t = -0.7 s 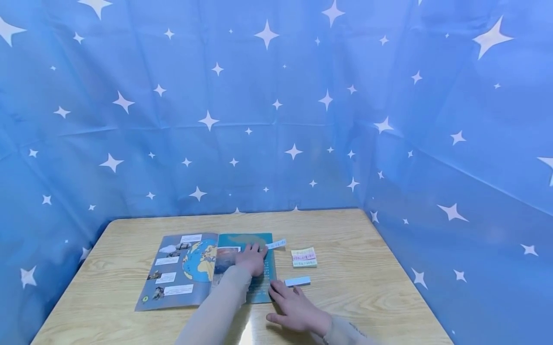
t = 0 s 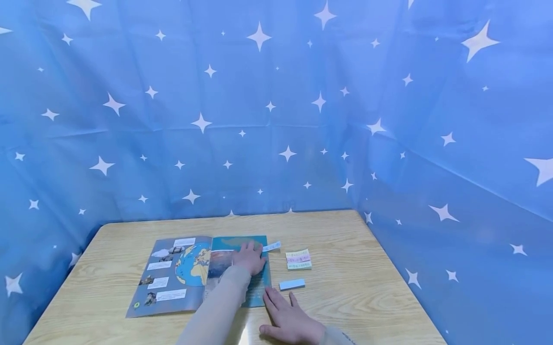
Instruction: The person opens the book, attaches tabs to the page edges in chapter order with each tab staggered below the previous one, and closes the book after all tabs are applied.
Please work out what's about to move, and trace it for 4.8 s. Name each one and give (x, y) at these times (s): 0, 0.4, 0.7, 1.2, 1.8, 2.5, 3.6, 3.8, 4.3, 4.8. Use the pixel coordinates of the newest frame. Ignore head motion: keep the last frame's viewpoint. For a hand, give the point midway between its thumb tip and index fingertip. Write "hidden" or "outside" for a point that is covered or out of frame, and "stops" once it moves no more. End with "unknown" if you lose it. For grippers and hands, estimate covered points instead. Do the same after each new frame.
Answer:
left hand: (271, 252) (273, 255) (277, 254) (277, 257) (273, 265) (241, 293) (243, 292) (243, 290) (240, 292) (239, 301)
right hand: (268, 311) (267, 312) (267, 314) (267, 313) (266, 314) (273, 305) (279, 295) (280, 292) (281, 296) (279, 308)

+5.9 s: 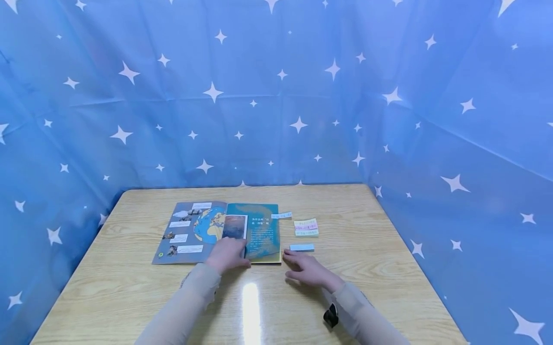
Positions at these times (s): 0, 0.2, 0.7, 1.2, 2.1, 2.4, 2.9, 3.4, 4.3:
light blue sticky tab: (282, 216) (282, 216) (280, 216) (279, 210) (269, 195) (242, 191) (197, 183) (174, 216) (168, 215)
left hand: (254, 260) (252, 260) (252, 258) (254, 260) (276, 257) (270, 249) (256, 245) (251, 242) (249, 242)
right hand: (290, 264) (289, 267) (276, 264) (270, 253) (270, 237) (274, 241) (270, 256) stops

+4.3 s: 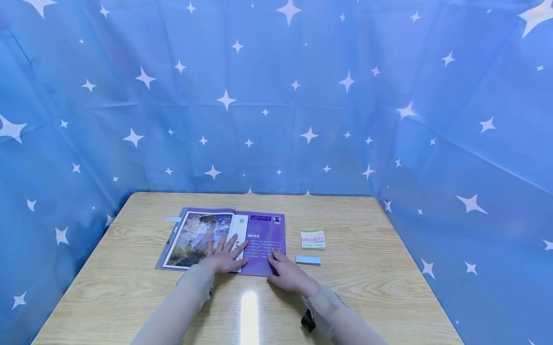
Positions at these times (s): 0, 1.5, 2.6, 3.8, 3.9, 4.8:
left hand: (254, 250) (230, 242) stops
right hand: (274, 267) (234, 252) (233, 249) (235, 240) (235, 240) (235, 232)

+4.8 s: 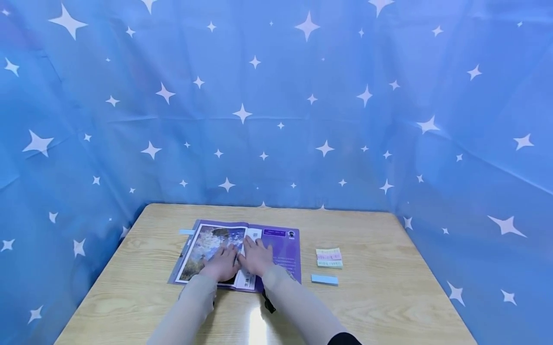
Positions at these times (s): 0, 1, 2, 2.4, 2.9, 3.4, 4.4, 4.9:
right hand: (247, 246) (250, 238) (250, 237) (249, 245) (246, 259) (246, 266) (244, 280) (244, 289)

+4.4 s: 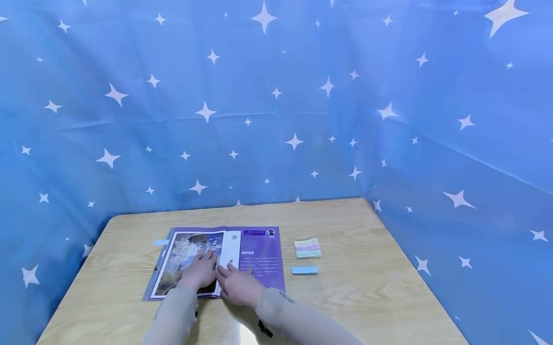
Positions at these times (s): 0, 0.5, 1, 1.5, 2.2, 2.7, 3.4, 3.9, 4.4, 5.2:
right hand: (223, 283) (224, 291) (225, 292) (225, 299) (221, 301) (223, 298) (271, 265) (308, 251) (311, 251) (312, 238)

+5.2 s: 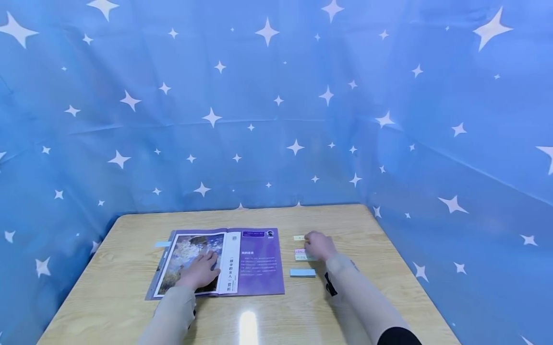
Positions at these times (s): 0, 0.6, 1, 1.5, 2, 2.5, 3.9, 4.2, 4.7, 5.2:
yellow sticky tab pad: (303, 238) (304, 237) (305, 238) (306, 237) (305, 235) (302, 235) (278, 238) (278, 238) (277, 242) (278, 234)
right hand: (311, 241) (313, 240) (313, 239) (314, 239) (313, 236) (310, 237) (288, 241) (286, 240) (284, 243) (286, 231)

